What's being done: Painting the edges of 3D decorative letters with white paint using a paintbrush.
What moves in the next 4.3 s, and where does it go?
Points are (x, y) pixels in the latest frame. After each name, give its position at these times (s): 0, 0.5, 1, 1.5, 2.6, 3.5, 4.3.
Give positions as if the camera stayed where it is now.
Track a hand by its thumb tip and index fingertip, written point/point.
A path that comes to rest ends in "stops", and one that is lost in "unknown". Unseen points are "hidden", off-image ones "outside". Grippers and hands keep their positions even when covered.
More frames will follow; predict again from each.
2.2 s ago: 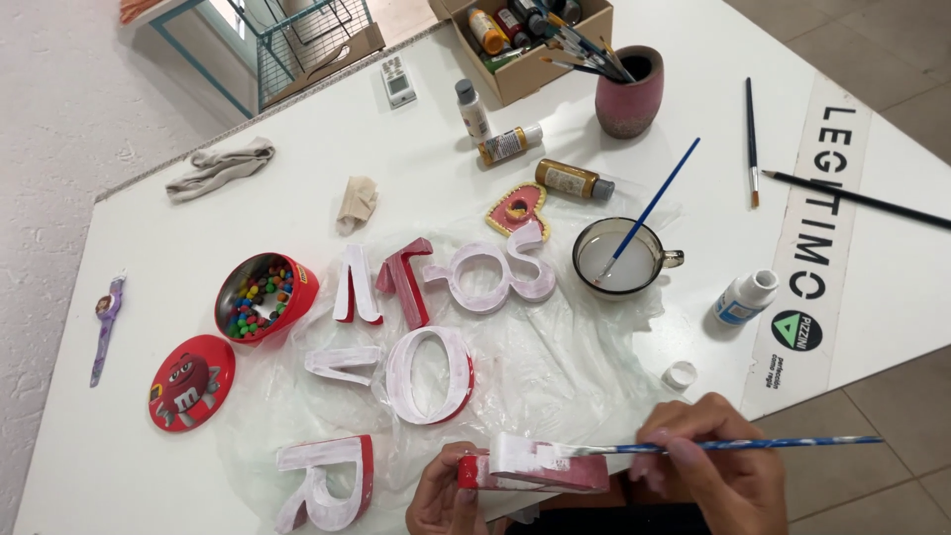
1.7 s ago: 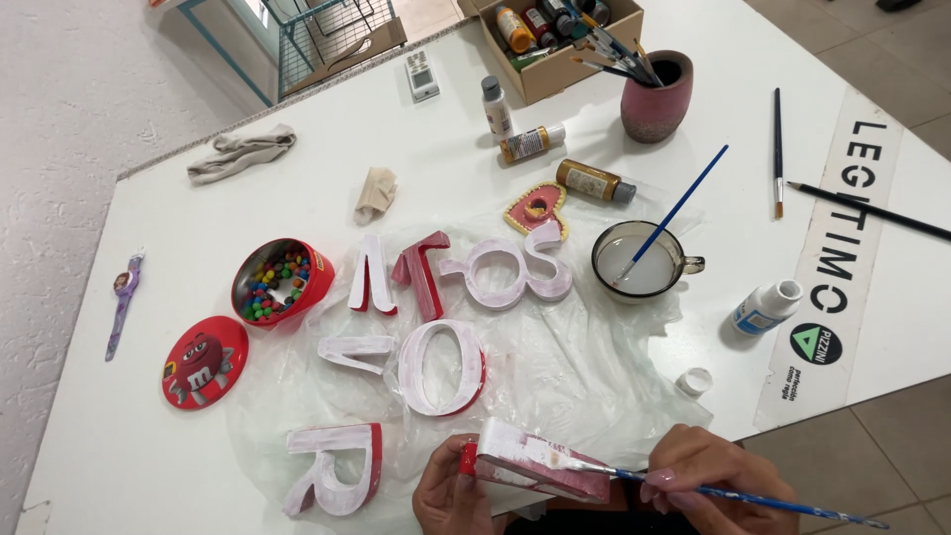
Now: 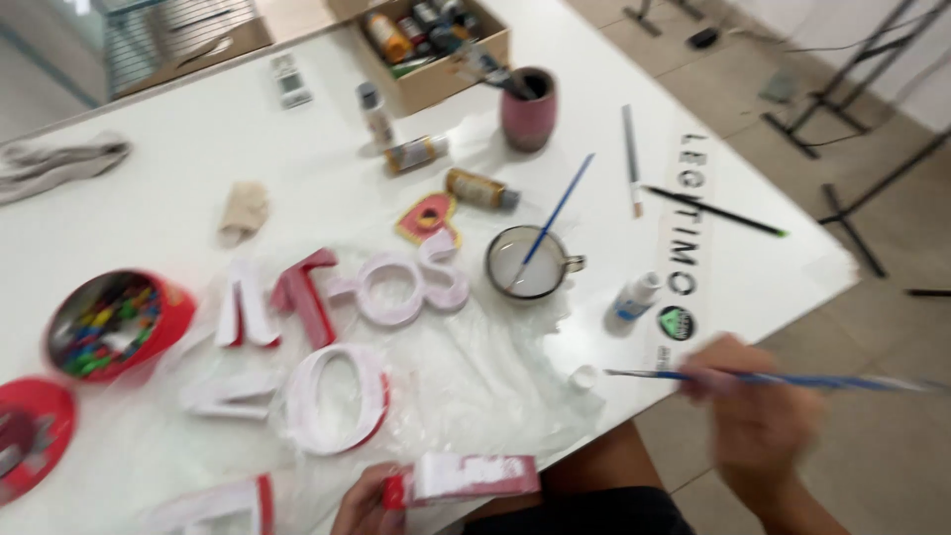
paint-stained blue flat paintbrush: (776, 380) (665, 459) (662, 471) (664, 479) (665, 438) (694, 432) (685, 459)
right hand: (712, 376)/(688, 369) (612, 460)/(590, 453) (600, 471)/(570, 470) (605, 479)/(564, 473) (593, 443)/(548, 445) (626, 445)/(597, 465) (605, 469)/(570, 483)

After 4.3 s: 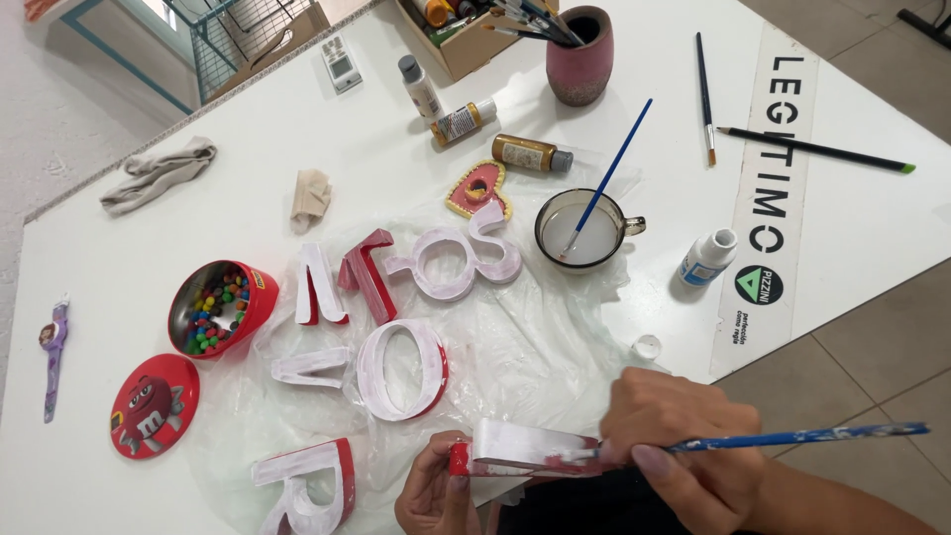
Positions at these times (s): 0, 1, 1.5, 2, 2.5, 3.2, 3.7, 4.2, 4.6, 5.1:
red and white 3D letter A: (528, 450) (524, 442) (523, 439) (520, 439) (520, 442) (511, 446) (486, 445) (505, 421) (510, 403) (512, 400)
paint-stained blue flat paintbrush: (740, 441) (771, 439) (754, 456) (748, 459) (734, 419) (772, 440) (787, 425) (795, 397) (669, 327) (578, 335)
left hand: (461, 466)/(457, 443) (460, 460)/(450, 436) (461, 462)/(449, 436) (458, 460)/(448, 436) (458, 461)/(448, 437) (446, 463)/(439, 438) (444, 487)/(423, 481) (480, 517)/(474, 515) (498, 475)/(500, 485) (491, 469)/(498, 480)
right hand: (645, 449)/(610, 459) (680, 448)/(655, 466) (655, 455)/(611, 451) (649, 457)/(604, 451) (661, 422)/(619, 432) (704, 435)/(659, 434) (791, 423)/(765, 419) (806, 393)/(789, 391) (610, 331)/(579, 332) (528, 346)/(516, 349)

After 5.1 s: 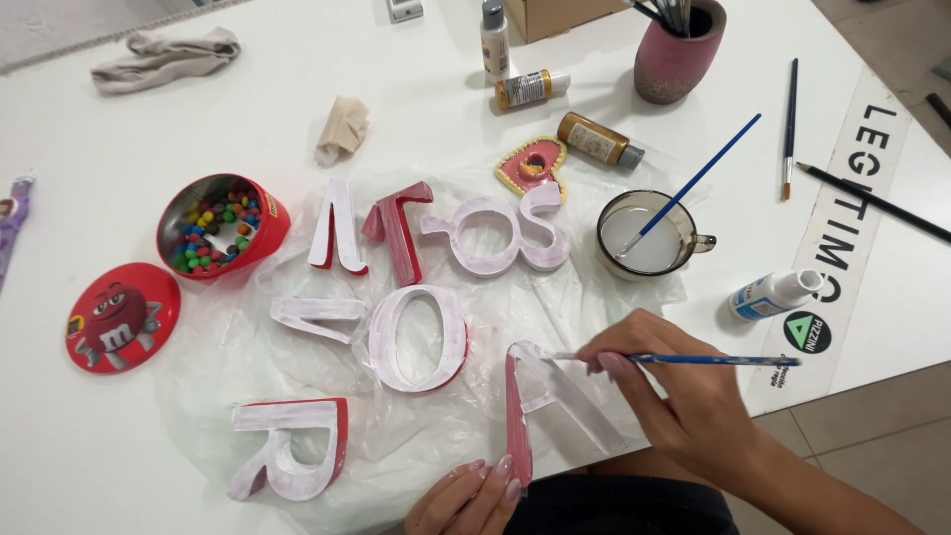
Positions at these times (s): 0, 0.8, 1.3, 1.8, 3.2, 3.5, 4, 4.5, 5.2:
red and white 3D letter A: (542, 403) (539, 402) (523, 408) (544, 384) (535, 389) (534, 388) (532, 388) (526, 388) (549, 353)
paint-stained blue flat paintbrush: (669, 358) (719, 401) (868, 461) (894, 462) (624, 340) (622, 369) (614, 372) (709, 316) (874, 367)
left hand: (506, 470)/(516, 484) (503, 469)/(514, 482) (484, 447)/(458, 425) (498, 432)/(481, 407) (489, 419)/(479, 397) (489, 417)/(479, 399) (487, 418)/(477, 396) (483, 418)/(471, 399) (499, 379)/(494, 361)
right hand: (608, 358)/(586, 355) (642, 392)/(621, 400) (873, 448)/(802, 439) (899, 441)/(839, 444) (602, 369)/(587, 379) (603, 392)/(592, 405) (593, 399)/(580, 411) (641, 329)/(616, 331) (799, 358)/(781, 362)

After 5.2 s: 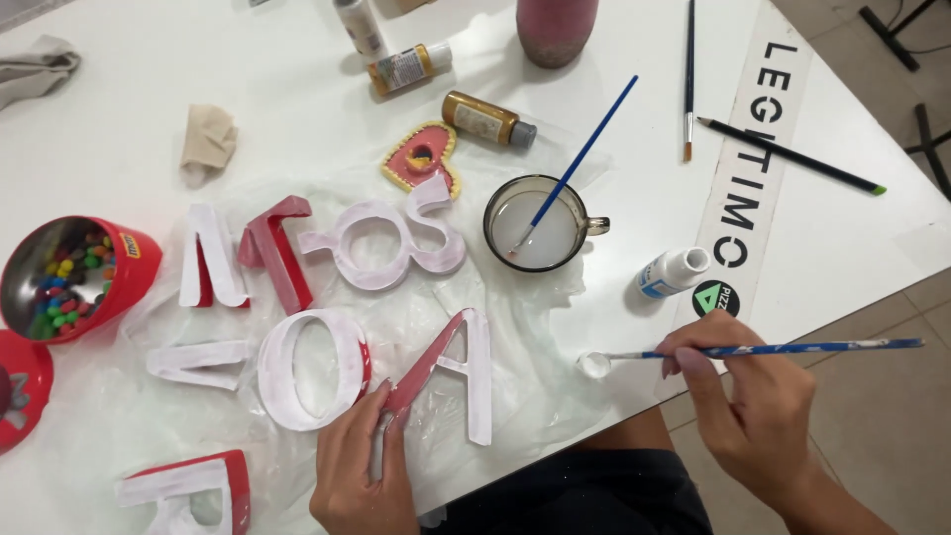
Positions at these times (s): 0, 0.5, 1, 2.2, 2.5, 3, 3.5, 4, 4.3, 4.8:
red and white 3D letter A: (446, 367) (451, 366) (429, 398) (436, 446) (435, 448) (433, 447) (433, 443) (433, 441) (432, 442) (425, 442)
paint-stained blue flat paintbrush: (758, 351) (711, 377) (701, 424) (590, 392) (593, 402) (586, 389) (588, 387) (599, 371) (590, 372) (601, 391)
left hand: (395, 404)/(382, 388) (409, 402)/(389, 388) (400, 439)/(375, 427) (394, 470)/(379, 449) (392, 471)/(379, 448) (394, 471)/(382, 451) stops
right hand: (684, 349)/(671, 351) (636, 369)/(633, 364) (675, 407)/(643, 385) (577, 395)/(552, 408) (577, 406)/(553, 414) (564, 395)/(535, 404) (559, 395)/(529, 398) (559, 373)/(544, 393) (554, 371)/(541, 393) (566, 394)/(547, 416)

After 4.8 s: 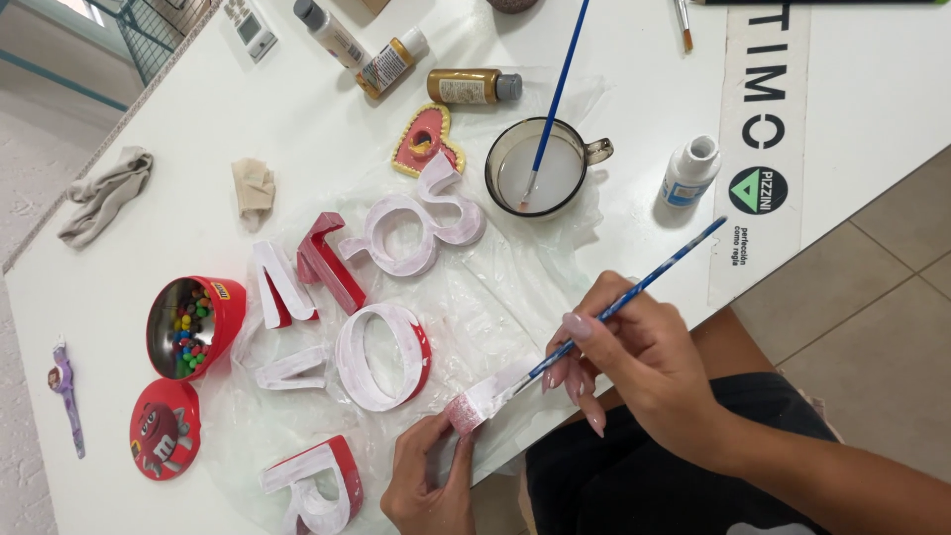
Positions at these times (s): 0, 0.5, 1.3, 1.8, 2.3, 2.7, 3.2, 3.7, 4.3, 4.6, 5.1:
red and white 3D letter A: (484, 401) (486, 398) (490, 400) (477, 413) (469, 415) (470, 414) (472, 415) (472, 413) stops
paint-stained blue flat paintbrush: (612, 309) (632, 314) (603, 297) (539, 324) (562, 339) (565, 350) (562, 371) (580, 354) (591, 399) (563, 358) (548, 308)
left hand: (468, 427)/(451, 416) (470, 424)/(450, 415) (470, 429)/(451, 418) (452, 443)/(435, 425) stops
right hand: (575, 319)/(567, 346) (586, 323)/(573, 347) (564, 307)/(560, 328) (509, 335)/(500, 364) (535, 346)/(524, 366) (540, 354)/(529, 374) (547, 378)/(527, 391) (561, 360)/(548, 375) (529, 418)/(518, 412) (505, 389)/(487, 395) (516, 331)/(504, 347)

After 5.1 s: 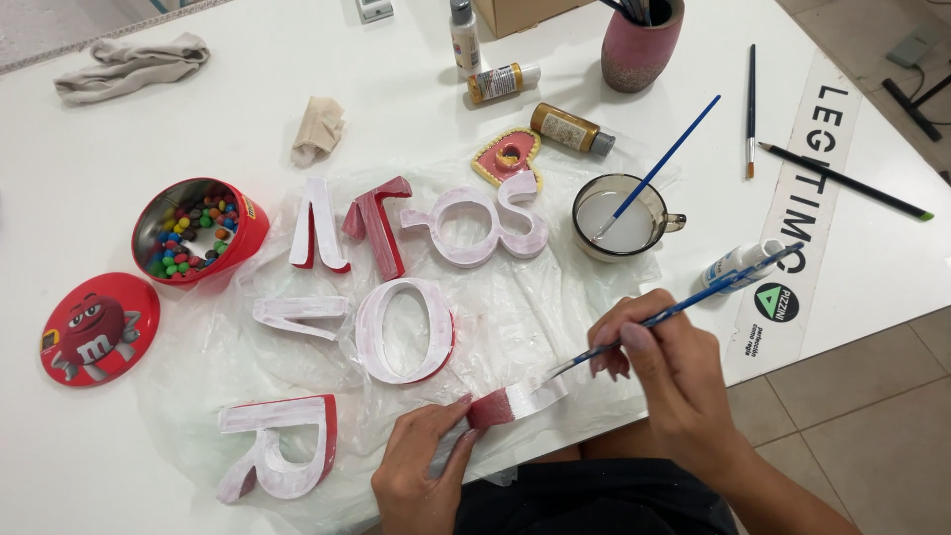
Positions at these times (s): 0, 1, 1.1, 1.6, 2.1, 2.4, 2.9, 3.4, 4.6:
red and white 3D letter A: (513, 403) (517, 398) (520, 399) (521, 395) (438, 372) (497, 353) (513, 357) (513, 359) (505, 358)
paint-stained blue flat paintbrush: (666, 315) (669, 342) (675, 341) (833, 352) (782, 440) (845, 444) (766, 354) (763, 334) (740, 400)
left hand: (475, 422)/(465, 402) (484, 420)/(476, 397) (485, 421)/(476, 397) (481, 427)/(469, 403) (471, 439)/(428, 406) (525, 412)/(475, 392) (533, 398)/(495, 391) (530, 395)/(496, 392) (546, 390)/(505, 403)
right hand: (630, 326)/(601, 340) (650, 346)/(617, 354) (662, 342)/(632, 352) (792, 349)/(759, 350) (714, 418)/(700, 402) (763, 404)/(760, 390) (729, 348)/(718, 352) (723, 335)/(713, 343) (690, 436)/(697, 409)

